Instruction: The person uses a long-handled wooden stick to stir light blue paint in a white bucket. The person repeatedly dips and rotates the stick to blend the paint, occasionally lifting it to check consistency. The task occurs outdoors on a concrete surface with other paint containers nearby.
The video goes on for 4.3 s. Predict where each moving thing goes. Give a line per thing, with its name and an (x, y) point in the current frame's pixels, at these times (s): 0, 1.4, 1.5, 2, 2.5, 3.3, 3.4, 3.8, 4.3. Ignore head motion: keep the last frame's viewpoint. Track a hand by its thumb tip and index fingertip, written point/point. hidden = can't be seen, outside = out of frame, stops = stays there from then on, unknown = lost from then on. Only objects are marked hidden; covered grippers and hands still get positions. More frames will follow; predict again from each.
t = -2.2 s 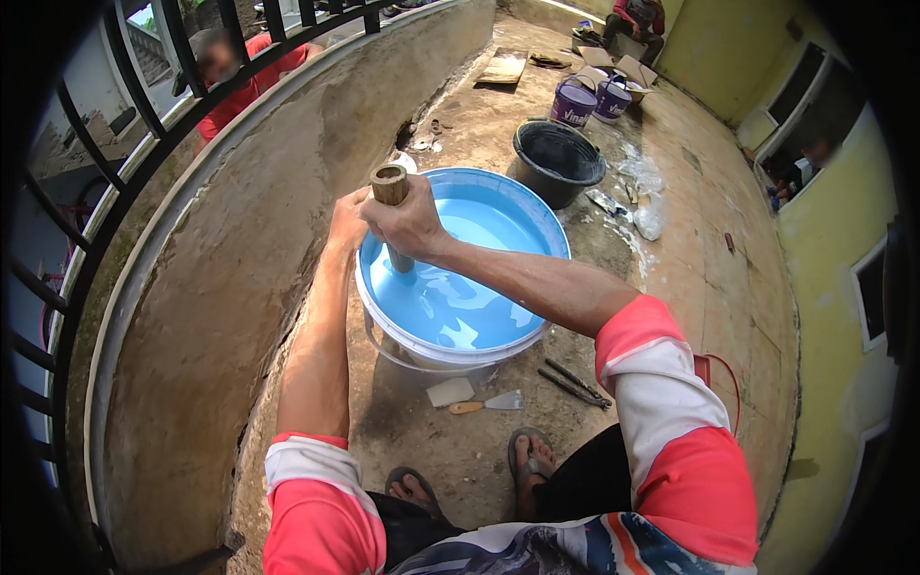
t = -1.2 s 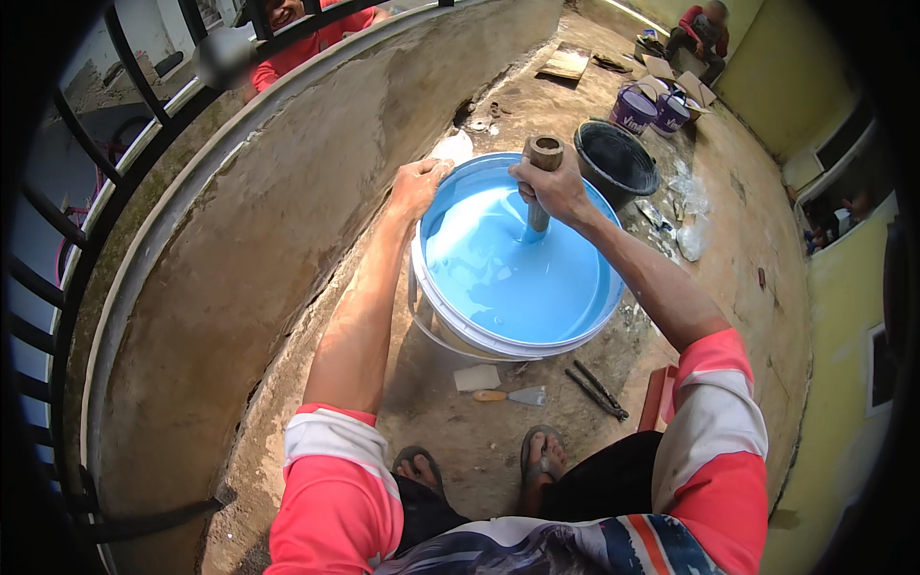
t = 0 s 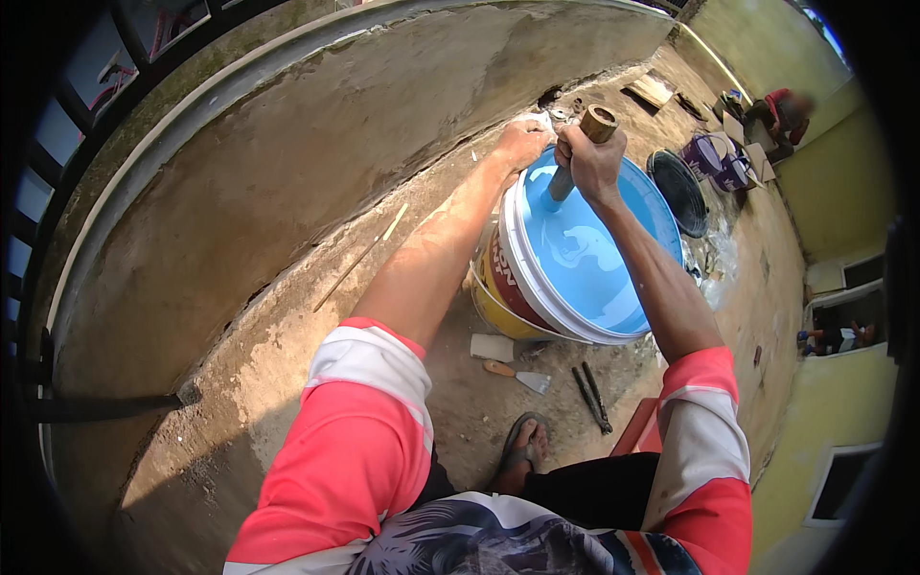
bamboo stirring stick: (579, 155) (570, 163) (567, 147) (608, 216) (618, 168) (584, 150) (614, 176) (581, 192) (638, 197)
left hand: (558, 137)/(554, 139) (554, 139)/(556, 144) (549, 136)/(550, 139) (551, 139)/(550, 138) (553, 141)/(556, 146) (543, 139)/(549, 143) (546, 139)/(551, 143) (546, 139)/(551, 147) (539, 142)/(546, 147)
right hand: (562, 125)/(570, 138) (556, 134)/(564, 142) (552, 114)/(561, 130) (596, 178)/(607, 183) (606, 136)/(613, 145) (561, 130)/(569, 136) (598, 149)/(606, 157) (561, 165)/(570, 174) (625, 165)/(634, 174)

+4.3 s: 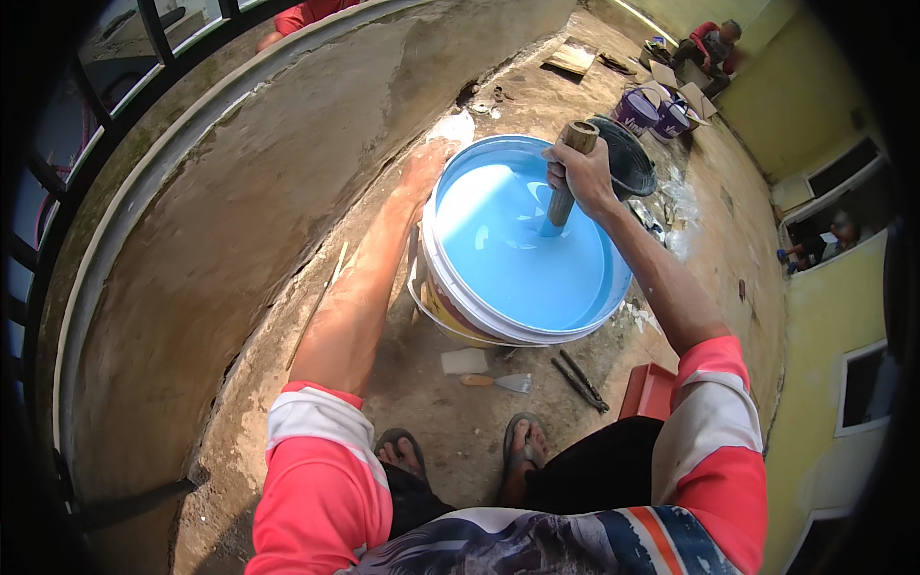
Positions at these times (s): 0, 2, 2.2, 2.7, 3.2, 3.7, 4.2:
bamboo stirring stick: (566, 180) (535, 217) (493, 166) (585, 167) (523, 141) (566, 180) (527, 190)
right hand: (546, 150)/(557, 157) (514, 186)/(523, 192) (474, 136)/(480, 147) (569, 135)/(578, 144) (519, 104)/(525, 112) (540, 152)/(551, 158) (514, 165)/(527, 160)

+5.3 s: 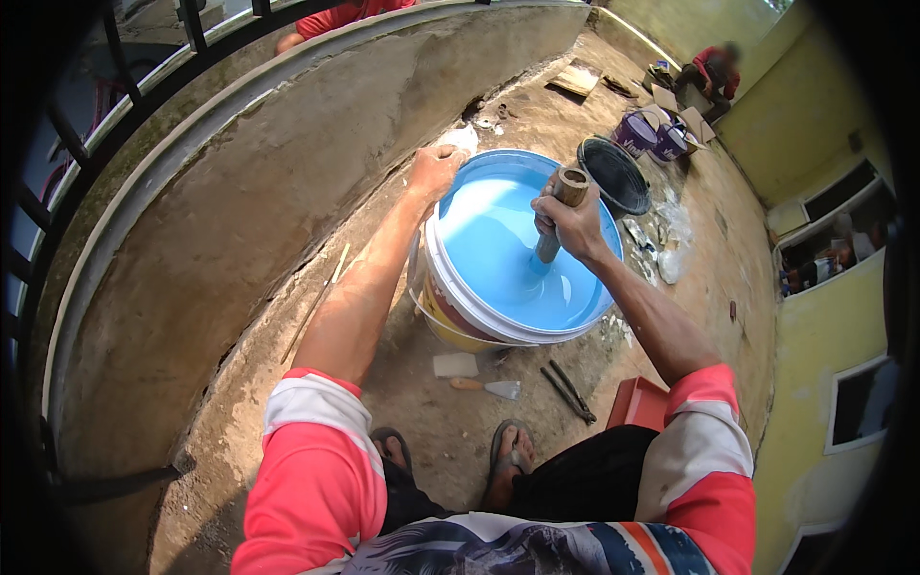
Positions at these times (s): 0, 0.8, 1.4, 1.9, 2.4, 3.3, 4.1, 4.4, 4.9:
bamboo stirring stick: (556, 220) (565, 226) (543, 219) (511, 182) (560, 208) (541, 177) (518, 171) (525, 227) (492, 174)
right hand: (531, 201)/(544, 197) (545, 203)/(557, 203) (529, 196)/(538, 191) (488, 168)/(501, 170) (534, 189)/(544, 192) (520, 150)/(528, 157) (497, 145)/(506, 157) (499, 207)/(512, 208) (462, 154)/(473, 156)

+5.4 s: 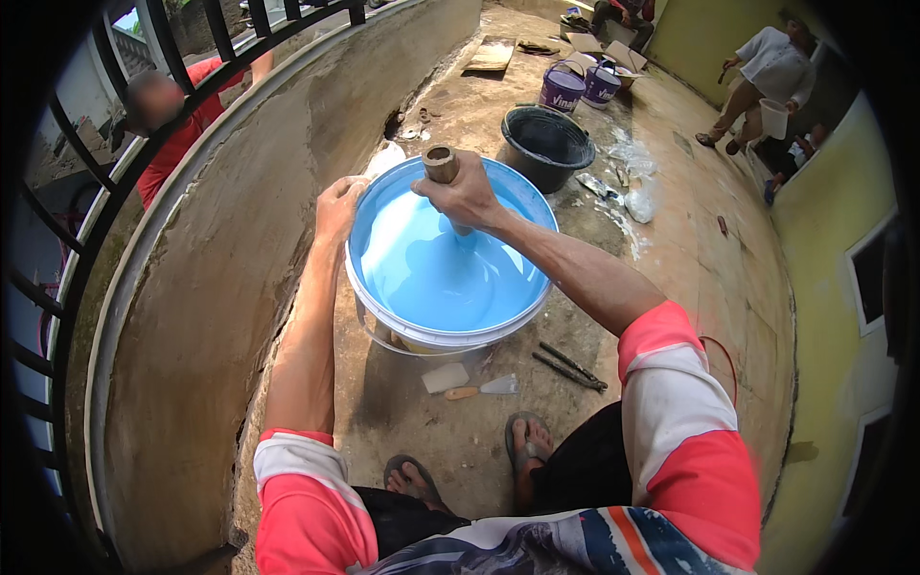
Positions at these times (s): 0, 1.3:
bamboo stirring stick: (451, 193) (477, 206)
right hand: (412, 185)/(427, 185) (444, 187)/(459, 187)

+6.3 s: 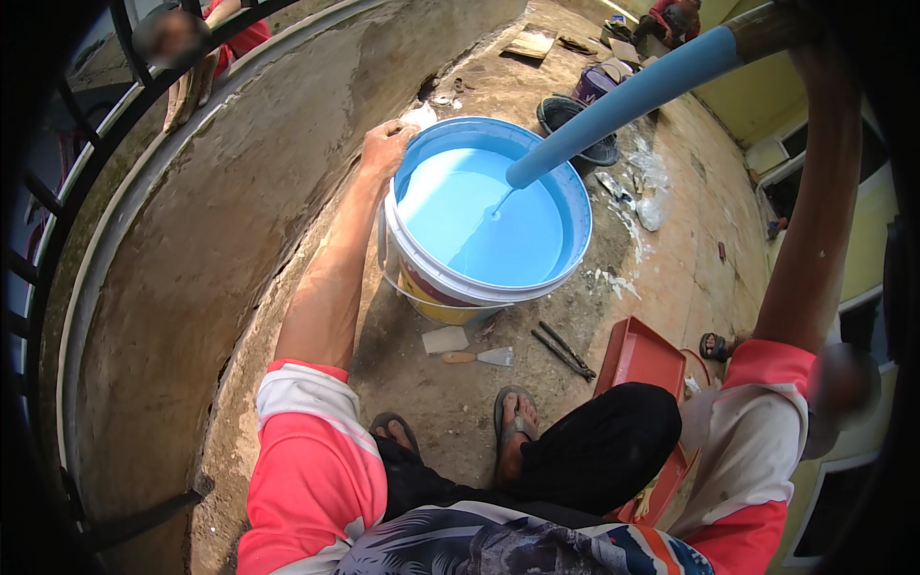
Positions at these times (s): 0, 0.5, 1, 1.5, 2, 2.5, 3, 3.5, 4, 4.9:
bamboo stirring stick: hidden hidden hidden (521, 81) (533, 142) (481, 185) (502, 151) (441, 156) (506, 138) (520, 155)

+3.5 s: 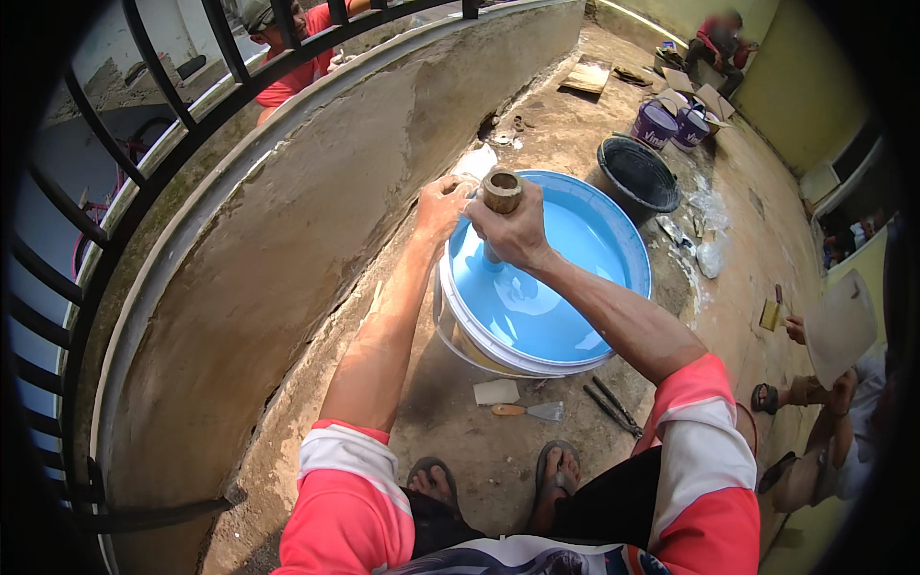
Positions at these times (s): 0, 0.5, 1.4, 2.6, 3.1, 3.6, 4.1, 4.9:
bamboo stirring stick: (497, 217) (565, 194) (579, 214) (539, 210) (563, 184) (543, 258) (540, 202) (511, 232)
right hand: (471, 199)/(483, 203) (535, 164)/(544, 171) (554, 182)/(559, 191) (523, 176)/(532, 185) (539, 154)/(547, 162) (512, 240)/(524, 239) (522, 173)/(531, 181) (481, 218)/(494, 221)

